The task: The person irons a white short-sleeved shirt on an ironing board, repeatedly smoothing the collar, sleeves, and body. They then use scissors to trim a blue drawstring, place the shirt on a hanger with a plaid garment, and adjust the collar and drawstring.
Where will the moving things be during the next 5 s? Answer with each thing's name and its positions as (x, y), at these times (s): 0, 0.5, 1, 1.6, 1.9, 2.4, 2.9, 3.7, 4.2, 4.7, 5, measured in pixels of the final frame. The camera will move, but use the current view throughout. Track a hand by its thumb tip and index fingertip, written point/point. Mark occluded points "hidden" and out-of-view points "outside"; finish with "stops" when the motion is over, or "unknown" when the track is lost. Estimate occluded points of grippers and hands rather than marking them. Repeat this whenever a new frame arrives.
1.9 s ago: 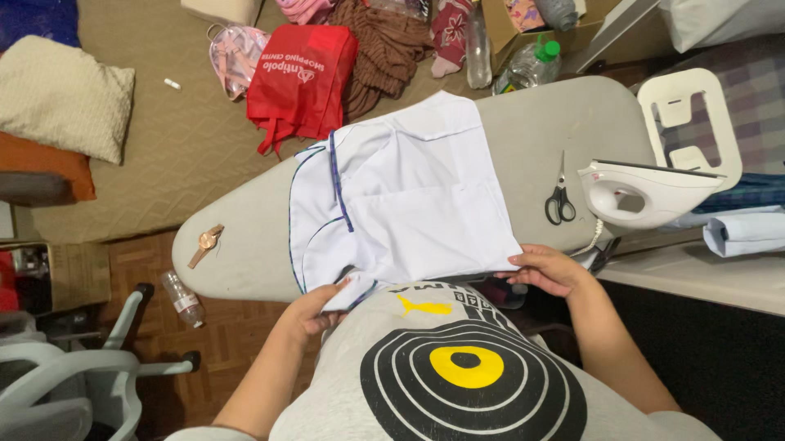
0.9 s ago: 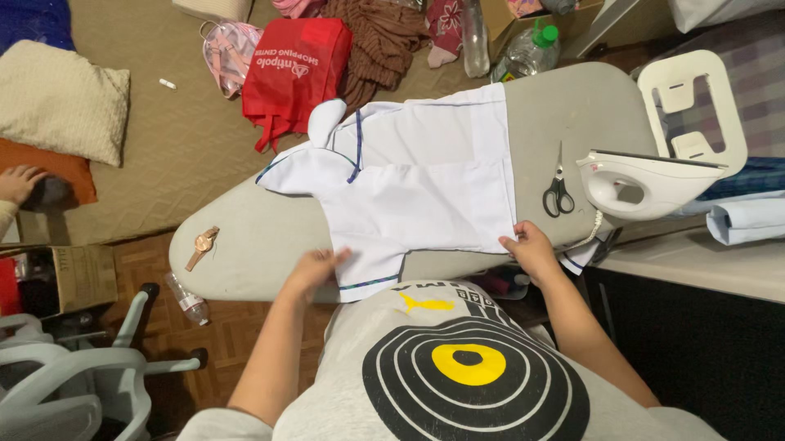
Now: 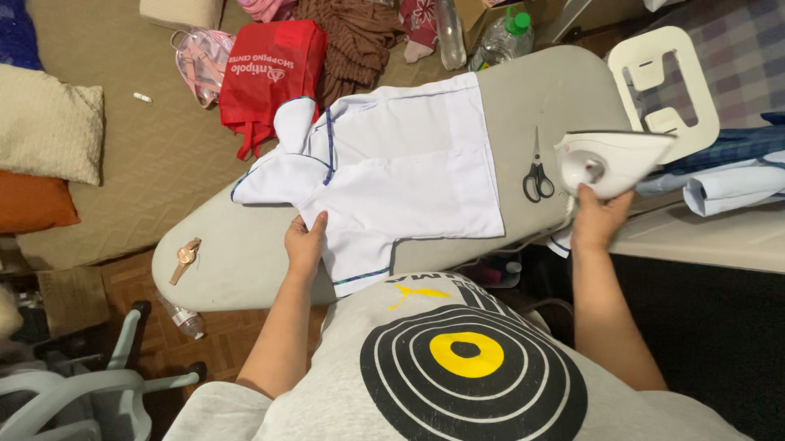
white shirt with blue trim: (386, 184) (384, 175) (384, 175) (381, 170) (380, 172) (371, 168) (386, 176) (392, 175) (398, 169) (396, 183) (396, 183)
white clothes iron: (610, 162) (464, 213) (483, 225) (481, 219) (442, 208) (412, 204) (425, 222) (623, 149) (631, 182) stops
black-handled scissors: (537, 172) (537, 172) (537, 172) (537, 172) (537, 172) (537, 172) (537, 172) (537, 172) (537, 172) (542, 177) (455, 173)
left hand: (325, 213)/(323, 214) (325, 211)/(322, 216) (321, 208)/(322, 219) (317, 209)/(322, 221) (316, 209)/(324, 218) (318, 210)/(326, 223) (318, 210)/(325, 216) (315, 210)/(322, 221) (313, 207)/(319, 215) (329, 203)/(293, 188) (363, 196)/(338, 161)
right hand: (584, 185)/(615, 173) (457, 198)/(478, 180) (480, 211)/(492, 179) (472, 209)/(475, 174) (431, 207)/(437, 178) (404, 209)/(406, 181) (410, 218)/(414, 192) (616, 170)/(660, 151) (553, 207)/(555, 217) (531, 190)/(546, 196) (460, 196)/(468, 188)

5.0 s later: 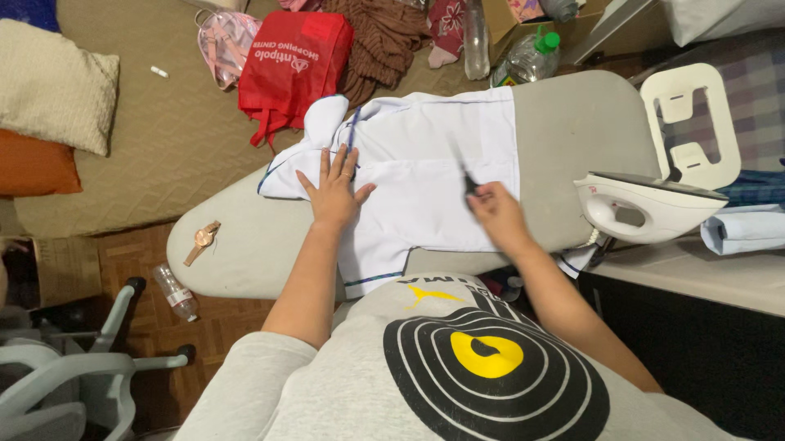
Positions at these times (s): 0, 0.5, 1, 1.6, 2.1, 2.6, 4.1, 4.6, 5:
white shirt with blue trim: (408, 186) (408, 186) (408, 186) (408, 186) (408, 186) (408, 186) (408, 186) (408, 186) (408, 169)
white clothes iron: (646, 207) (646, 207) (646, 207) (646, 207) (646, 207) (627, 194) (512, 207) (482, 238) (412, 218)
black-handled scissors: (469, 178) (396, 186) (396, 184) (525, 178) (567, 186) stops
left hand: (374, 189)/(354, 150) (382, 196)/(346, 145) (383, 195)/(347, 145) (382, 196)/(348, 146) (411, 225)/(417, 192) (396, 229)/(379, 191) (397, 230)/(374, 189) (368, 217)/(330, 191) (345, 218)/(340, 225)
right hand: (470, 201)/(479, 195) (408, 210)/(423, 195) (409, 203)/(422, 193) (521, 193)/(531, 194) (587, 238)/(615, 235) (613, 218)/(635, 216) (512, 181)/(535, 191) (471, 236)/(486, 228) (394, 210)/(416, 203)

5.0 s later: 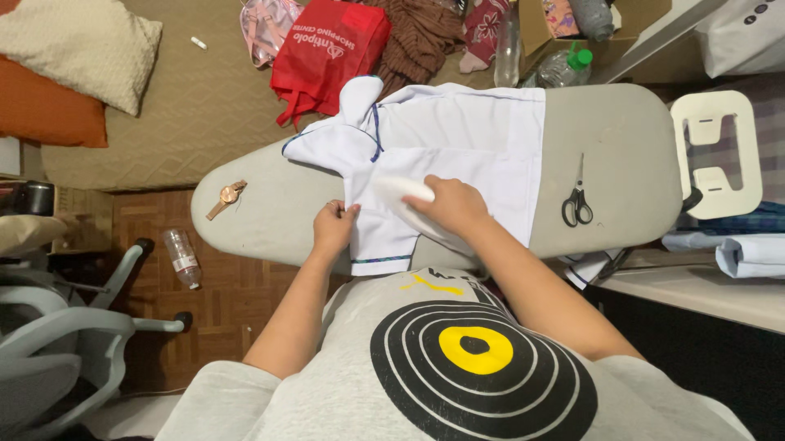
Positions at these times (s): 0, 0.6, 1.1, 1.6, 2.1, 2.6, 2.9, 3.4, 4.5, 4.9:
white shirt with blue trim: (427, 162) (423, 165) (433, 162) (431, 168) (437, 162) (437, 162) (437, 162) (437, 162) (452, 108) (430, 154)
white clothes iron: (426, 211) (485, 214) (422, 212) (529, 232) (530, 251) (662, 223) (674, 205) (678, 197) stops
left hand: (358, 207)/(351, 214) (363, 212)/(359, 209) (366, 221)/(352, 208) (348, 210)/(343, 210) (359, 215)/(326, 181) (467, 247)/(479, 210) (459, 243)/(477, 222) (442, 237)/(456, 211) (351, 89)/(354, 76) (365, 211)/(367, 208)
right hand: (408, 202)/(431, 197) (475, 196)/(492, 204) (400, 206)/(423, 198) (520, 203)/(535, 225) (512, 230)/(526, 240) (628, 255)/(645, 235) (623, 227)/(655, 213) (527, 239)/(523, 241) (587, 121)/(582, 105) (540, 191)/(546, 187)

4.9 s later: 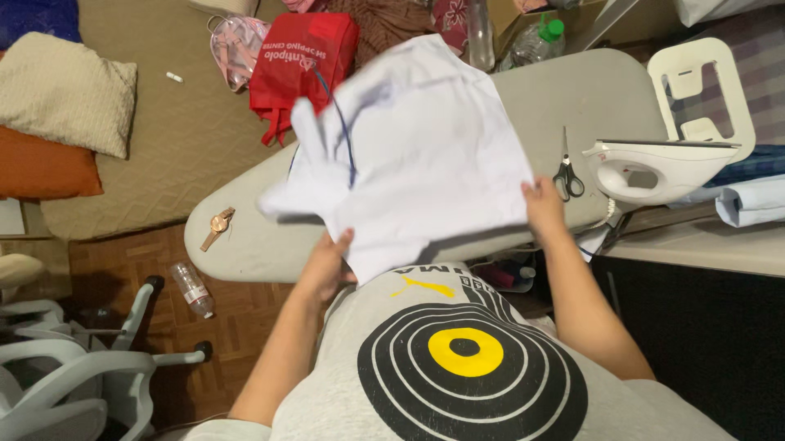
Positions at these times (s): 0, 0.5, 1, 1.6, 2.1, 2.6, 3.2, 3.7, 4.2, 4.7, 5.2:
white shirt with blue trim: (405, 159) (413, 175) (411, 178) (397, 178) (395, 182) (394, 178) (393, 179) (398, 178) (404, 179) (402, 175) (400, 167)
white clothes iron: (654, 169) (654, 169) (645, 176) (419, 234) (421, 232) (438, 217) (435, 215) (462, 196) (528, 251) (547, 238) (673, 158)
left hand: (349, 225)/(352, 221) (347, 222)/(349, 224) (362, 234)/(356, 231) (337, 232)/(340, 247) (337, 235)/(342, 247) (339, 235)/(342, 248) (338, 236)/(341, 248) (340, 235)/(340, 249) (338, 234)/(337, 249) (336, 231)/(336, 245) (330, 224)/(329, 239)
right hand: (524, 179)/(530, 173) (533, 220)/(546, 204) (606, 195)/(653, 190) (399, 245)/(417, 225) (418, 227)/(439, 217) (434, 199)/(456, 201) (433, 189)/(456, 196) (459, 161)/(478, 177) (516, 219)/(529, 235) (522, 211)/(536, 225) (623, 180)/(657, 162)

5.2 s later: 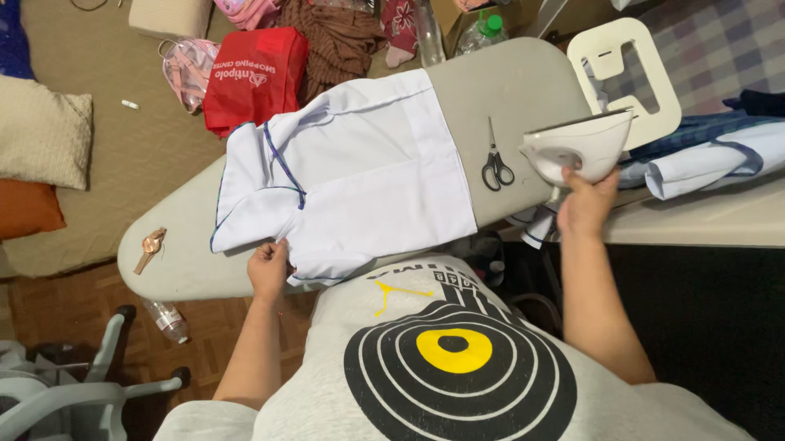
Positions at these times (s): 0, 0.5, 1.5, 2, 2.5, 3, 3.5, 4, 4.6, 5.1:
white shirt with blue trim: (346, 178) (341, 180) (371, 204) (373, 197) (352, 224) (343, 237) (355, 242) (340, 244) (343, 259) (319, 243)
white clothes iron: (577, 148) (539, 180) stops
left hand: (283, 240)/(283, 255) (291, 242)/(285, 249) (307, 268)/(304, 269) (287, 225)/(289, 226) (300, 217)/(295, 206) (291, 213)/(271, 187) (291, 209)/(301, 211) (260, 232)/(254, 248) (400, 200)/(412, 194) (409, 190)/(422, 189)
right hand: (560, 171)/(590, 150) (547, 195)/(572, 198) (469, 287)/(480, 283) (434, 216)/(439, 212) (416, 224)/(435, 201) (417, 236)/(427, 229) (407, 200)/(410, 197) (464, 194)/(460, 187) (408, 226)/(417, 192) (426, 233)/(424, 222)

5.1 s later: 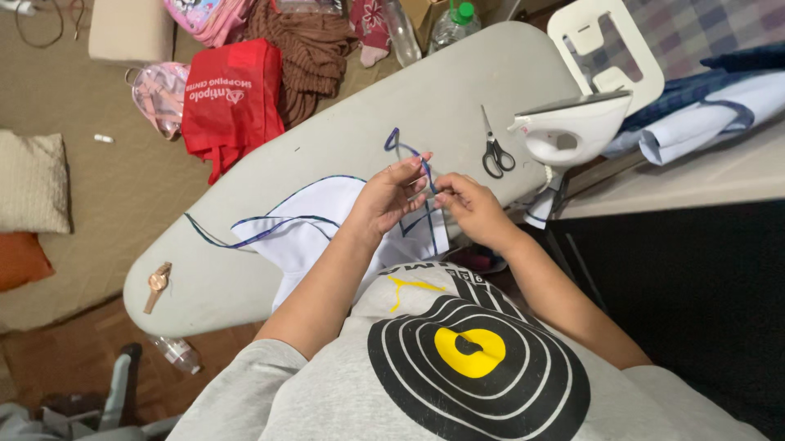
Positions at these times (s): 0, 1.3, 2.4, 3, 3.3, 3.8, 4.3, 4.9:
black-handled scissors: (493, 147) (476, 177) (394, 172) (394, 170) (403, 168) (452, 141) (464, 146) (464, 146)
left hand: (416, 160)/(427, 158) (356, 129)/(362, 128) (352, 135)/(359, 134) (355, 136)/(362, 136) (355, 136)/(363, 137) (356, 125)/(362, 120) (332, 175)/(324, 161) (298, 254)/(289, 269)
right hand: (439, 199)/(435, 189) (463, 194)/(482, 197) (407, 207)/(424, 183) (407, 202)/(423, 183) (416, 195)/(428, 186) (433, 173)/(451, 148) (431, 160)/(420, 153) (391, 213)/(395, 210)

